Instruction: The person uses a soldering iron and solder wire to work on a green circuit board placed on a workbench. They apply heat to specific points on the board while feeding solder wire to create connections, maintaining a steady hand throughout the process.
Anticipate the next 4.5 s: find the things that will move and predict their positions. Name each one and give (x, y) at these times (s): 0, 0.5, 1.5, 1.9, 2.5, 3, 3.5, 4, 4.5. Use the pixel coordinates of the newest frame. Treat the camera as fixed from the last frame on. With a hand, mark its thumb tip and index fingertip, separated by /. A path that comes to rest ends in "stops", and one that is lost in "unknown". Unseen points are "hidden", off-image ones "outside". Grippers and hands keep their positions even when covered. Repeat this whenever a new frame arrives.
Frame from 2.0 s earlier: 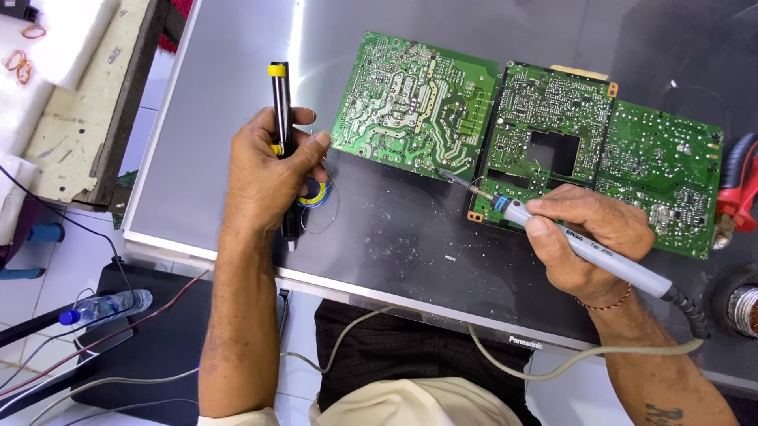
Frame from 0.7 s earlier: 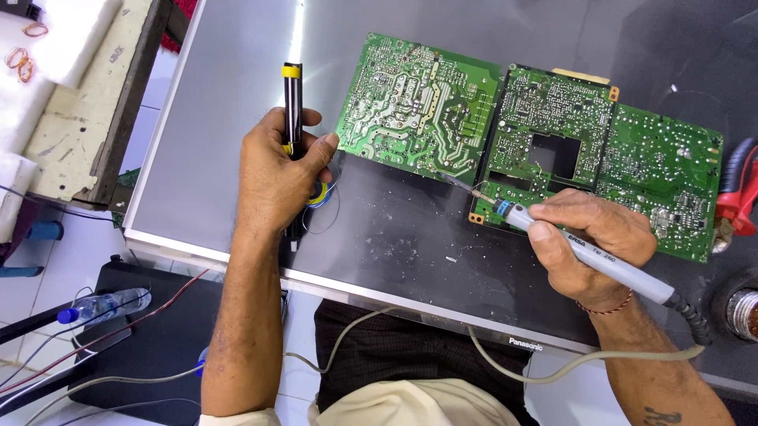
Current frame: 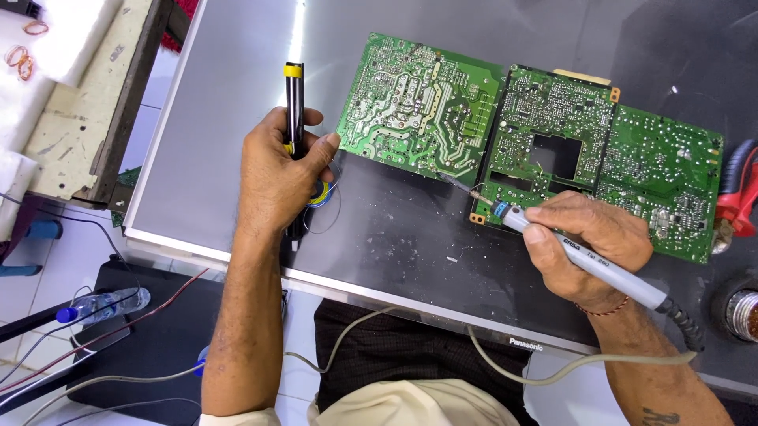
grey soldering iron: (576, 251) (577, 250) (575, 251) (576, 251) (581, 252) (575, 251) (580, 249) (587, 249) (606, 238)
black and yellow desoldering pump: (294, 151) (295, 151) (295, 151) (295, 151) (297, 150) (297, 150) (296, 150) (297, 150) (283, 134)
left hand: (333, 137)/(321, 126) (334, 137)/(322, 127) (335, 137)/(322, 126) (334, 136)/(323, 127) (339, 137)/(325, 127) (338, 137)/(324, 128) (340, 136)/(326, 126) (339, 139)/(326, 128) (325, 123)/(309, 107)
right hand: (532, 221)/(532, 213) (534, 221)/(534, 213) (533, 221)/(533, 213) (532, 222)/(534, 213) (537, 223)/(536, 212) (530, 221)/(530, 213) (533, 221)/(535, 213) (544, 218)/(544, 209) (574, 209)/(572, 196)

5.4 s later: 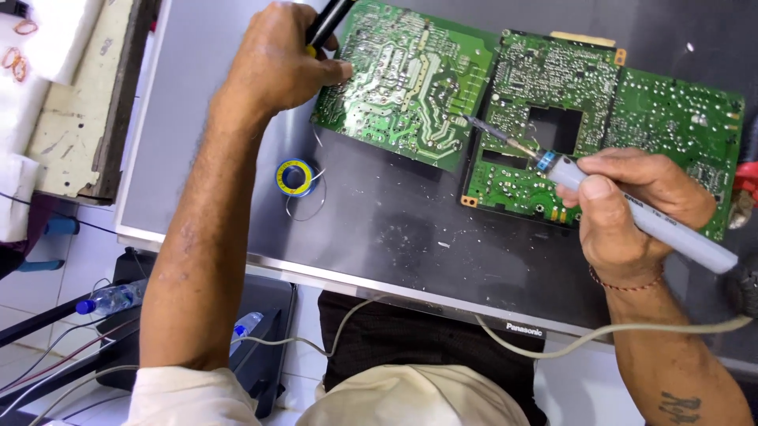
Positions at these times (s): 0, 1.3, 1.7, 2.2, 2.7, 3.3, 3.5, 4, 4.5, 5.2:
grey soldering iron: (625, 205) (635, 213) (648, 212) (617, 209) (585, 219) (493, 218) (481, 213) (501, 203) (485, 213) (468, 215)
black and yellow desoldering pump: (316, 35) (368, 14) (382, 11) (293, 207) (306, 184) (290, 102) (289, 104) (275, 120) (250, 159) (297, 142)
square green circuit board: (405, 83) (393, 107) (394, 138) (379, 138) (397, 139) stops
solder wire on blue and yellow spool: (295, 178) (295, 178) (295, 178) (295, 178) (295, 178) (295, 178) (295, 178) (295, 188) (289, 193) hidden
left hand: (349, 73)/(327, 58) (342, 42)/(368, 28) (364, 48)/outside (325, 200)/(296, 173) (324, 183)/(323, 174) (304, 125)/(295, 122) (302, 116)/(298, 120) (296, 126)/(290, 129) (296, 166)/(291, 152) (309, 164)/(311, 153)
right hand: (592, 175)/(592, 161) (599, 186)/(607, 169) (626, 193)/(623, 174) (597, 191)/(601, 173) (554, 208)/(552, 178) (450, 190)/(455, 176) (439, 190)/(445, 175) (460, 183)/(466, 164) (444, 192)/(449, 175) (428, 193)/(434, 177)

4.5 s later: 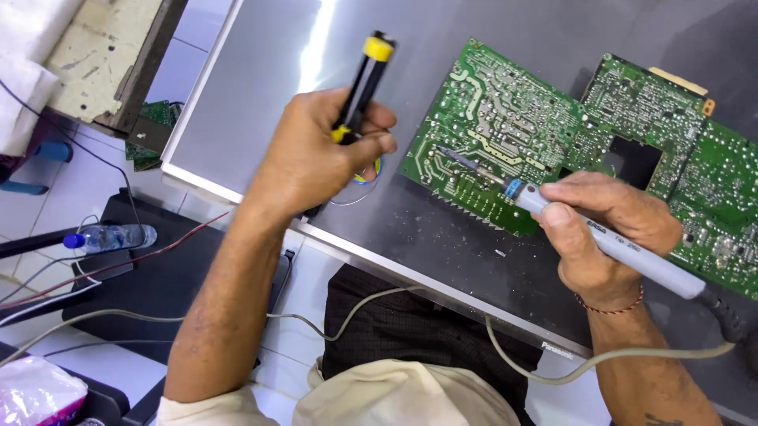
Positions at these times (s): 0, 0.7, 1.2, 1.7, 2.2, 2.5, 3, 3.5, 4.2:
grey soldering iron: (589, 232) (574, 231) (565, 228) stops
black and yellow desoldering pump: (347, 125) (394, 119) (393, 119) (395, 118) (396, 119) (395, 118) (362, 97) (366, 93) (354, 96)
left hand: (393, 143)/(390, 127) (401, 144)/(406, 134) (399, 136)/(399, 136) (401, 137)/(405, 135) (403, 135)/(409, 134) (402, 137)/(407, 134) (380, 103)/(380, 106) (376, 109)/(373, 93) (375, 113)/(387, 85)
right hand: (549, 202)/(552, 186) (536, 201)/(538, 185) (525, 199)/(529, 185) (527, 198)/(531, 185) stops

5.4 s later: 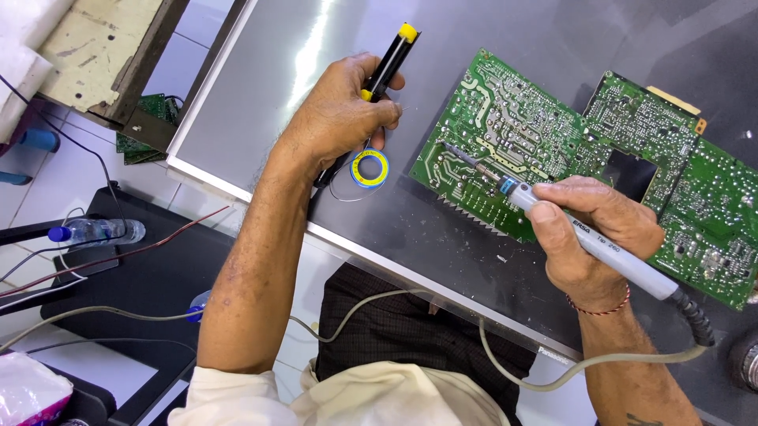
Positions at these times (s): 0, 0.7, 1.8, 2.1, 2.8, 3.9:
right hand: (540, 201)/(540, 189) (541, 203)/(541, 189) (542, 203)/(540, 189) (543, 203)/(541, 189) (543, 200)/(543, 189) (555, 205)/(552, 193)

